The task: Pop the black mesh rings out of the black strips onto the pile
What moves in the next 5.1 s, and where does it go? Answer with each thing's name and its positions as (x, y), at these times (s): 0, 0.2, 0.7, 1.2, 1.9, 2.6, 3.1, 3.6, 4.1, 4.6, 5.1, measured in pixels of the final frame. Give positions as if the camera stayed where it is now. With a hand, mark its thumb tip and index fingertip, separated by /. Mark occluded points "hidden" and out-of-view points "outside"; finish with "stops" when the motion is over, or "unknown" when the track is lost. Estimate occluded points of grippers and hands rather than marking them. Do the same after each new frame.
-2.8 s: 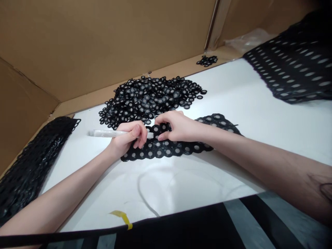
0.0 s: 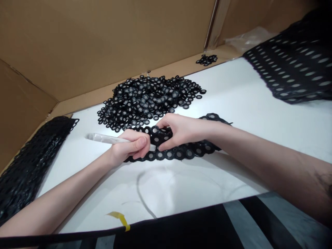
white pen-shaped tool: (120, 141) (120, 145) (120, 145) (118, 141) (121, 146) (123, 147) (124, 145) (122, 140) (116, 125) stops
left hand: (151, 139)/(139, 159) (153, 142)/(141, 162) (145, 137)/(145, 155) (138, 132)/(134, 156) (150, 143)/(141, 164) (156, 149)/(141, 169) (153, 145)/(142, 166) (145, 137)/(137, 158) (135, 115)/(137, 132) (137, 117)/(140, 133) (136, 116)/(140, 133)
right hand: (160, 149)/(170, 133) (159, 149)/(170, 133) (160, 160)/(172, 138) (162, 161)/(172, 142) (162, 160)/(172, 141) (163, 160)/(172, 141) (163, 160)/(172, 142) (162, 159)/(170, 140) (149, 133)/(149, 128) (154, 130)/(156, 129) (154, 130)/(157, 130)

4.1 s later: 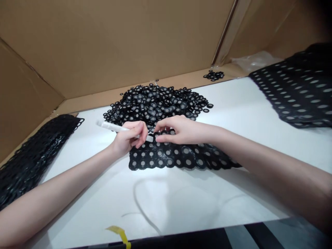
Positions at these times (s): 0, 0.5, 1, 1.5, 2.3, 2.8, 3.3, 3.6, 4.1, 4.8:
white pen-shaped tool: (124, 131) (126, 132) (126, 132) (127, 135) (121, 134) (126, 141) (128, 141) (128, 141) (127, 147) (128, 142)
left hand: (145, 123)/(144, 140) (146, 125)/(147, 141) (146, 125)/(147, 141) (152, 132)/(145, 147) (145, 128)/(144, 145) (151, 136)/(150, 152) (155, 138)/(145, 156) (156, 141)/(144, 158) (157, 144)/(148, 161) (154, 140)/(144, 157)
right hand: (156, 142)/(155, 136) (159, 139)/(161, 138) (160, 138)/(163, 139) (164, 137)/(164, 139) (159, 148)/(161, 139) (161, 150)/(168, 143) (161, 151)/(165, 145) stops

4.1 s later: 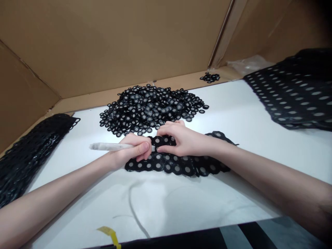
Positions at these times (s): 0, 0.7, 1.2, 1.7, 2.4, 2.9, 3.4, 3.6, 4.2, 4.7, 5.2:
white pen-shaped tool: (122, 147) (123, 141) (124, 144) (125, 146) (127, 152) (129, 147) (130, 150) (130, 145) (128, 148) stops
left hand: (152, 143)/(143, 161) (149, 139)/(140, 157) (152, 143)/(143, 160) (150, 140)/(151, 155) (161, 149)/(153, 169) (161, 148)/(147, 167) (163, 155)/(148, 174) (155, 144)/(148, 163) (158, 146)/(150, 165) (157, 146)/(153, 163) (154, 145)/(152, 162)
right hand: (157, 150)/(160, 143) (157, 150)/(161, 143) (157, 152)/(160, 144) (161, 162)/(172, 144) (163, 162)/(169, 147) (163, 164)/(171, 149) (163, 164)/(171, 148) (163, 164)/(171, 150) (163, 164)/(168, 150) (163, 164)/(172, 148) (164, 169)/(171, 148)

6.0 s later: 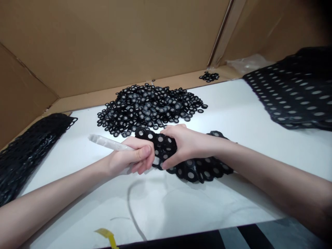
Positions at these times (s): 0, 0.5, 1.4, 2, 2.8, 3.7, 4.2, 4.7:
left hand: (155, 148)/(148, 169) (157, 151)/(142, 171) (152, 145)/(141, 165) (160, 152)/(143, 172) (156, 147)/(143, 168) (153, 150)/(138, 168) (159, 158)/(141, 177) (160, 161)/(143, 181)
right hand: (161, 168)/(167, 147) (162, 169)/(169, 148) (162, 169)/(171, 150) (163, 170)/(169, 151) (163, 171)/(171, 153) stops

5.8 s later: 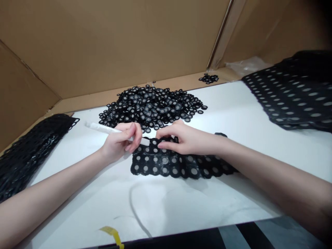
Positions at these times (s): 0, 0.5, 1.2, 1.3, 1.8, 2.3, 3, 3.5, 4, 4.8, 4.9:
white pen-shaped tool: (117, 133) (121, 138) (121, 144) (121, 143) (123, 145) (119, 137) (120, 148) (121, 149) stops
black perforated ring strip: (183, 158) (185, 157) (185, 157) (186, 157) (186, 157) (186, 157) (186, 158) (187, 159) (186, 159) (189, 161) (189, 161)
left hand: (140, 124)/(137, 143) (144, 130)/(144, 147) (150, 138)/(142, 156) (150, 139)/(142, 157) (153, 144)/(142, 159) (142, 132)/(135, 153) (148, 143)/(143, 161) (155, 148)/(141, 166) (154, 151)/(142, 170) (150, 149)/(142, 169) (151, 150)/(142, 170)
right hand: (158, 146)/(162, 148) (158, 144)/(160, 145) (160, 145)/(164, 146) (160, 145)/(163, 146) (159, 145)/(162, 147) (157, 155)/(160, 145) (159, 154)/(161, 146) (159, 154)/(162, 149) (158, 156)/(163, 148) (160, 165)/(173, 150) (159, 165)/(173, 151)

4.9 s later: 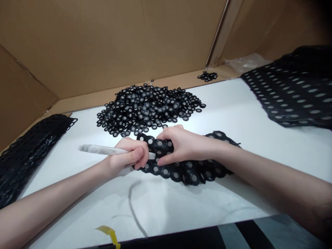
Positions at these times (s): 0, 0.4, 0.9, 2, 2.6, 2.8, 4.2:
white pen-shaped tool: (117, 151) (118, 148) (120, 150) (118, 152) (117, 154) (117, 159) (114, 156)
left hand: (147, 149)/(139, 170) (151, 152)/(134, 170) (154, 157)/(134, 173) (146, 155)/(132, 172) (149, 159)/(132, 175) (151, 162)/(135, 177) (144, 155)/(138, 177)
right hand: (157, 164)/(170, 150) (157, 165)/(170, 152) (158, 165)/(170, 152) (157, 165)/(170, 152) (157, 165)/(170, 152) (157, 165)/(169, 152) (157, 171)/(172, 157)

